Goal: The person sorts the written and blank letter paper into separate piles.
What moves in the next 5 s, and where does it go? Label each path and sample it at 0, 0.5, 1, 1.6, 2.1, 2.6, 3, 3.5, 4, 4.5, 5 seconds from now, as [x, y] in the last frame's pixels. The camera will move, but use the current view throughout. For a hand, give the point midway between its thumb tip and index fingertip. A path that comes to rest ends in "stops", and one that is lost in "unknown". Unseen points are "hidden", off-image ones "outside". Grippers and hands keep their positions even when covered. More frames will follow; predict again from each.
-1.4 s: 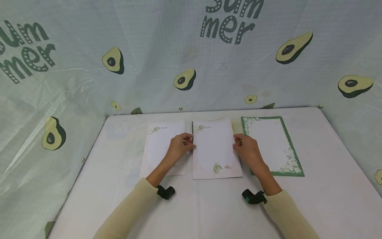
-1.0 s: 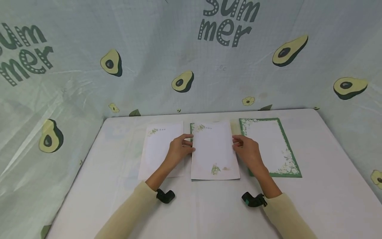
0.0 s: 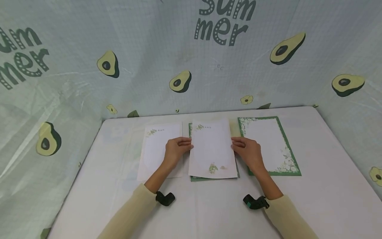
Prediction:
pale pink floral letter paper: [212, 148] [210, 142] [205, 142] [199, 142] [196, 142] [192, 142] [190, 142] [185, 142] [180, 143] [176, 143] [173, 144]
left hand: [190, 143] [186, 141] [182, 141] [176, 141] [172, 140] [168, 140] [166, 140] [161, 141] [156, 142] [153, 141] [150, 142]
right hand: [229, 141] [229, 138] [224, 138] [218, 139] [214, 139] [211, 139] [209, 139] [203, 140] [199, 140] [195, 140] [191, 140]

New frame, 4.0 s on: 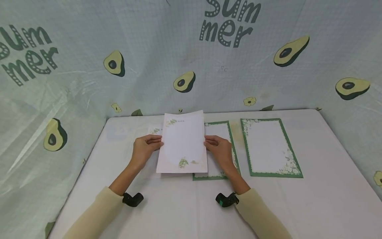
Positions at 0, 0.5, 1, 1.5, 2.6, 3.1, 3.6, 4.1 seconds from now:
pale pink floral letter paper: [183, 142] [179, 142] [176, 143] [174, 144] [162, 147] stops
left hand: [160, 140] [156, 140] [154, 141] [153, 142] [140, 144] [142, 144] [141, 148] [143, 143]
right hand: [202, 140] [197, 140] [194, 140] [192, 140] [179, 143] [180, 142] [180, 142] [192, 139]

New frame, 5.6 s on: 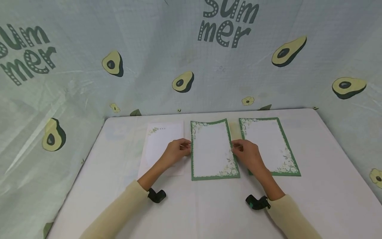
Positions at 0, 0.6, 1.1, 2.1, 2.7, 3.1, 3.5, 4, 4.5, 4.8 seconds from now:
green-bordered letter paper: [213, 149] [213, 149] [213, 147] [218, 143] [224, 139] [227, 139] [230, 138] [236, 137] [243, 136] [245, 136]
left hand: [189, 147] [191, 144] [191, 143] [194, 139] [198, 138] [201, 137] [204, 136] [210, 135] [216, 134] [218, 134]
right hand: [230, 146] [227, 143] [229, 142] [238, 140] [244, 137] [247, 137] [251, 136] [257, 136] [264, 135] [265, 135]

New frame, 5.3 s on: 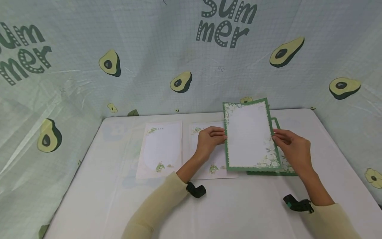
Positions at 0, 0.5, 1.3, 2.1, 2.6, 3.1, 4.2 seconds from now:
green-bordered letter paper: [250, 135] [255, 134] [259, 134] [264, 135] [268, 141] stops
left hand: [223, 134] [228, 133] [233, 133] [238, 135] [244, 139] [244, 138] [241, 139]
right hand: [272, 134] [277, 132] [281, 132] [287, 133] [288, 137] [288, 139] [286, 140]

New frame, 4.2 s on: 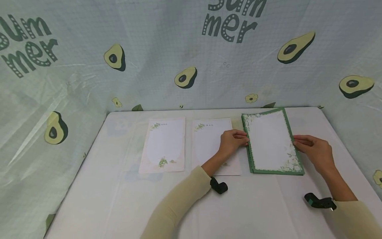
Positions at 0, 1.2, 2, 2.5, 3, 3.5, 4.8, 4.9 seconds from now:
left hand: [245, 137] [244, 146] [198, 138] [188, 141] [188, 142] [190, 142] [194, 141] [193, 141]
right hand: [292, 139] [289, 140] [271, 136] [242, 141] [235, 142] [234, 143] [231, 139] [231, 139]

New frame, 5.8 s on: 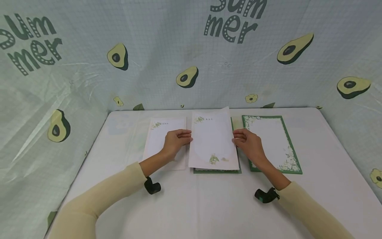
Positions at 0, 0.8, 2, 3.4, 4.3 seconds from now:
pale pink floral letter paper: [212, 140] [209, 139] [202, 134] [195, 134] [187, 136]
left hand: [189, 136] [185, 137] [177, 135] [170, 136] [162, 136]
right hand: [231, 136] [227, 135] [221, 133] [214, 134] [205, 135]

